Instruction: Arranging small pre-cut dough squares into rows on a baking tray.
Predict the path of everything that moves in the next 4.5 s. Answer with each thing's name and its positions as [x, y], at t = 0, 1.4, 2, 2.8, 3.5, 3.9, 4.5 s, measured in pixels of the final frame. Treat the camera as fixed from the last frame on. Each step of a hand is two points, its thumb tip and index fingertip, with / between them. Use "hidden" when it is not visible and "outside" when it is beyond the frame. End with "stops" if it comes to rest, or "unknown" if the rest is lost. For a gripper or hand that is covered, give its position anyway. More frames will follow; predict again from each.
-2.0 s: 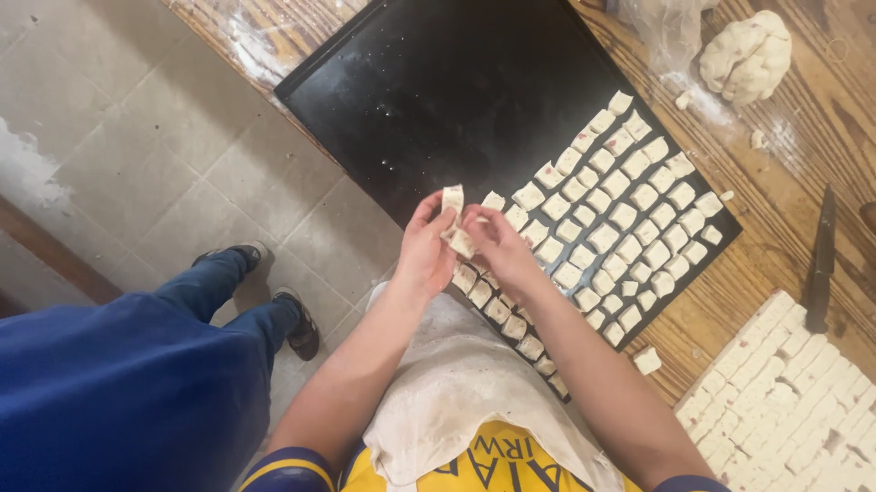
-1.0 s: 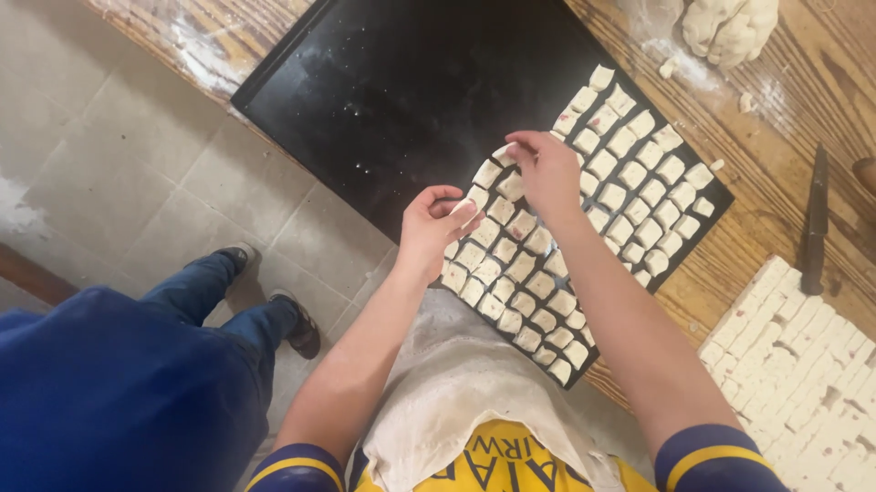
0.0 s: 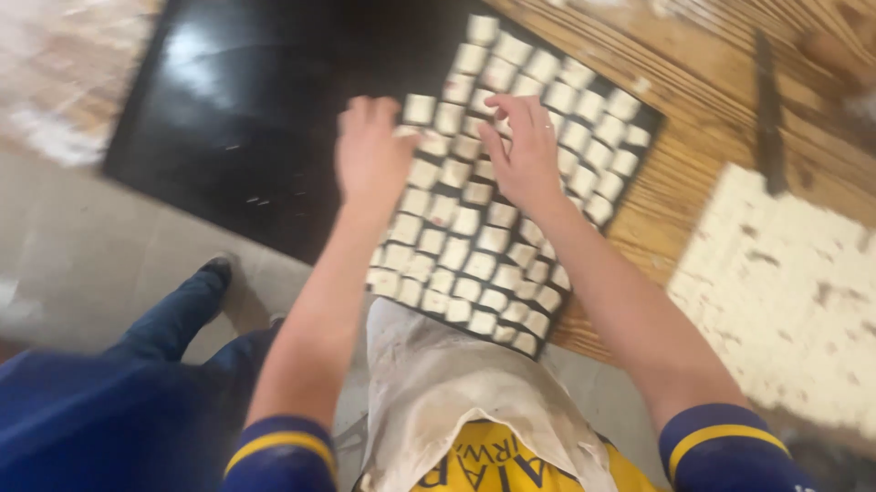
strip of dough squares: hidden [779, 250] [532, 222] [390, 135] [389, 132] [347, 108] [250, 218]
left hand: [419, 140]/[395, 119] [785, 253]/[792, 229] [532, 223]/[536, 201] [399, 122]/[406, 115] [394, 111]/[394, 93] [340, 106]/[316, 79] [250, 216]/[232, 193]
right hand: [490, 126]/[493, 107] [827, 219]/[811, 208] [585, 160]/[588, 138] [436, 60]/[433, 57] [436, 31]/[441, 11] [369, 147]/[380, 119] [340, 235]/[336, 222]

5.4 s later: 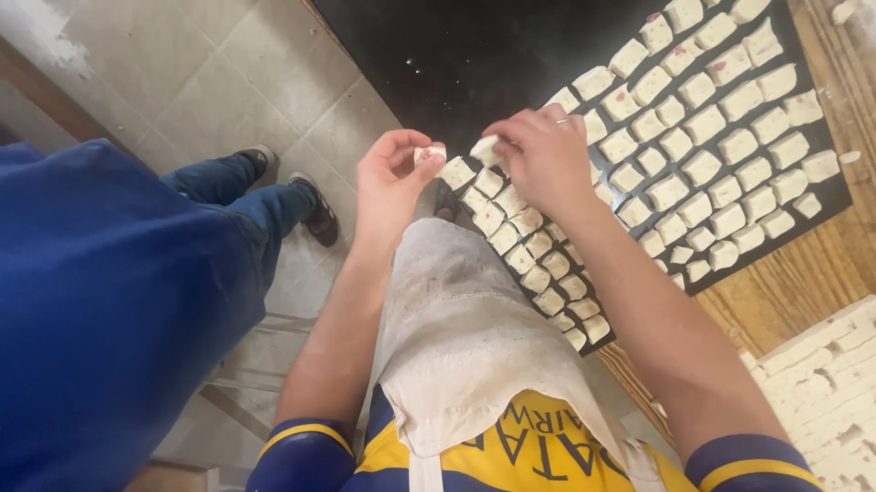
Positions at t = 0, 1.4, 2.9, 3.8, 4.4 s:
strip of dough squares: hidden [842, 357] [716, 331] [499, 119] [518, 99]
left hand: [444, 159]/[430, 135] [637, 295]/[656, 278] [739, 346]/[744, 327] [520, 120]/[521, 100] [530, 59]/[536, 62]
right hand: [491, 146]/[488, 135] [832, 364]/[832, 330] [807, 347]/[802, 338] [557, 79]/[549, 66] [557, 62]/[572, 39]

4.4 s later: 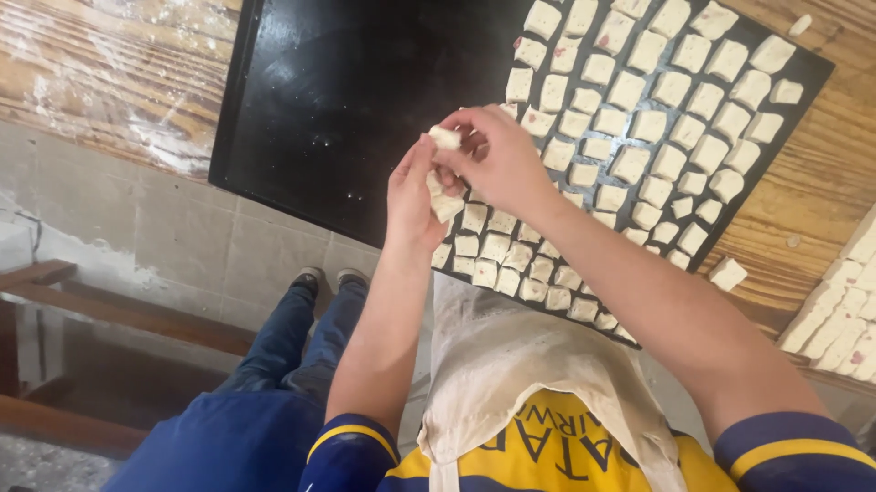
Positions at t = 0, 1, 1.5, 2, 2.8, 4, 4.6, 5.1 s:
small dough square: [728, 275] hidden hidden hidden hidden [715, 285] [633, 237] outside
strip of dough squares: [443, 171] [461, 101] [445, 94] [479, 48] [490, 12] hidden hidden hidden
left hand: [431, 142]/[440, 134] [454, 114]/[432, 112] [450, 96]/[430, 92] [487, 63]/[466, 55] [409, 184]/[410, 177] [620, 359]/[624, 351] [518, 372]/[526, 370] [446, 325]/[453, 323]
right hand: [448, 140]/[449, 116] [478, 72]/[468, 62] [499, 18]/[501, 2] [488, 31]/[482, 13] outside [714, 303]/[722, 272] [656, 243]/[643, 235] outside

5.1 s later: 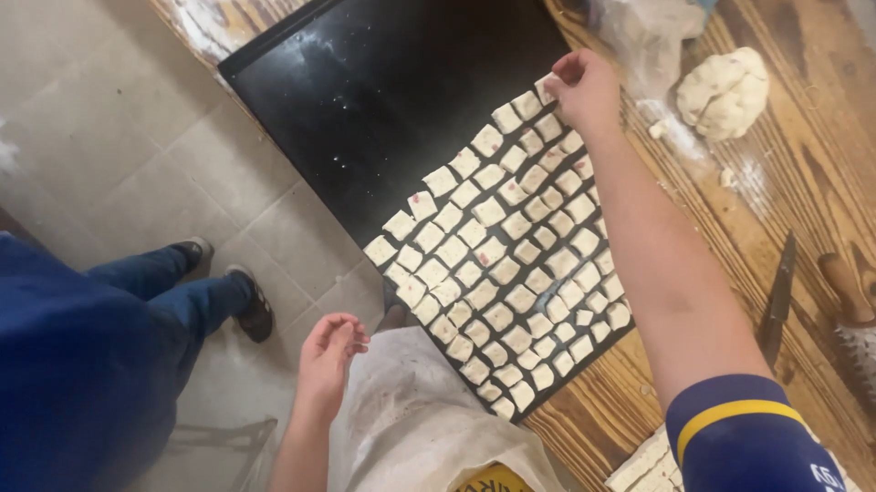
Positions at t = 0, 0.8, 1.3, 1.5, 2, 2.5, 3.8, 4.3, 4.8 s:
black baking tray: [458, 171] [458, 171] [458, 171] [458, 171] [484, 183] [474, 200] [550, 339] [534, 352] [476, 341]
small dough square: [547, 89] [547, 69] stops
left hand: [349, 324]/[357, 326] [377, 256]/[383, 255] [392, 301]/[400, 300] [341, 217]/[339, 215] [321, 177]/[324, 188] [354, 284]/[355, 297] [382, 437]/[380, 414] [343, 387]/[349, 386] [360, 454]/[364, 449]

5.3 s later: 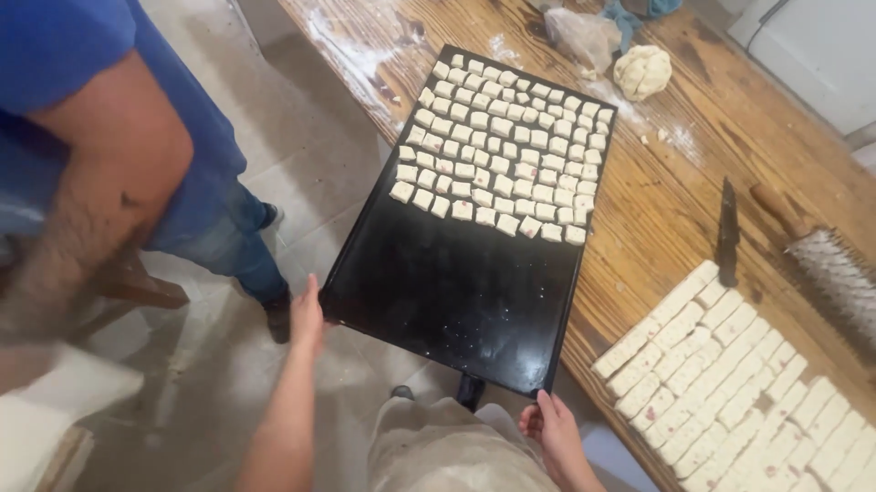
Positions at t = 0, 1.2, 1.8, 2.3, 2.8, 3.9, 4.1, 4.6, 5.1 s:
black baking tray: [475, 212] [639, 281] [716, 317] [652, 255] [548, 169] [512, 169] stops
strip of dough squares: hidden hidden hidden hidden [665, 332] [665, 332] [665, 332] [656, 344] [618, 321]
left hand: [313, 279]/[320, 301] [523, 373]/[524, 387] [606, 398]/[580, 408] [507, 287]/[525, 307] [442, 200]/[437, 202] [534, 252]/[538, 248] [630, 334]/[632, 318] [637, 360]/[637, 355] [613, 323]/[610, 313]

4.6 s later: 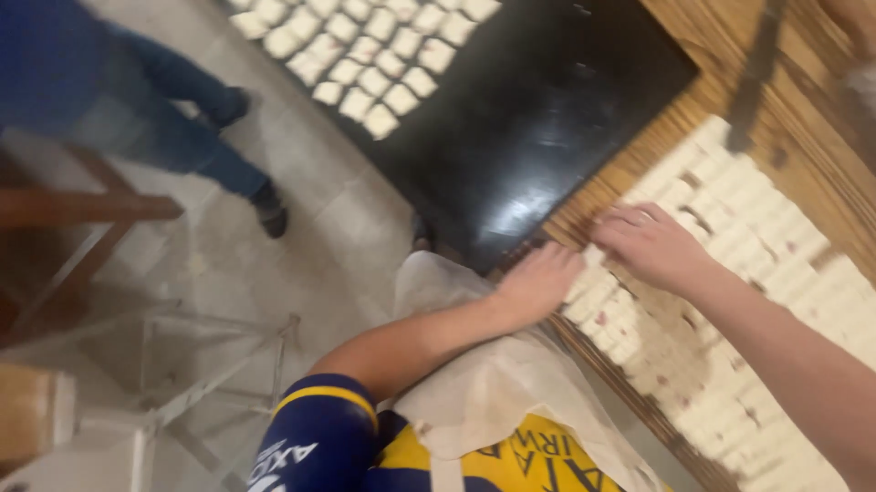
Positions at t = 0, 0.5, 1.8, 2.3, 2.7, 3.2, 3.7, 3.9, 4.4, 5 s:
strip of dough squares: [582, 267] [502, 267] [277, 123] [320, 165] [344, 140] [379, 115] hidden hidden hidden hidden
long strip of dough squares: [673, 164] [673, 164] [673, 164] [673, 164] [673, 164] [673, 164] [673, 164] [673, 164] [680, 164] [726, 170]
left hand: [571, 276]/[573, 269] [515, 258]/[521, 239] [303, 141]/[319, 125] [341, 184]/[353, 173] [353, 167]/[361, 151] [381, 144]/[381, 129] [347, 153]/[359, 152] [412, 178]/[428, 180] [664, 192]/[664, 148] [726, 178]/[741, 179]
right hand: [604, 259]/[599, 241] [520, 263]/[517, 236] [357, 137]/[375, 144] [383, 148]/[394, 140] [372, 148]/[380, 134] [399, 130]/[403, 119] [554, 114]/[572, 102] [697, 136]/[726, 109] [692, 149]/[715, 143] [793, 148]/[780, 147]

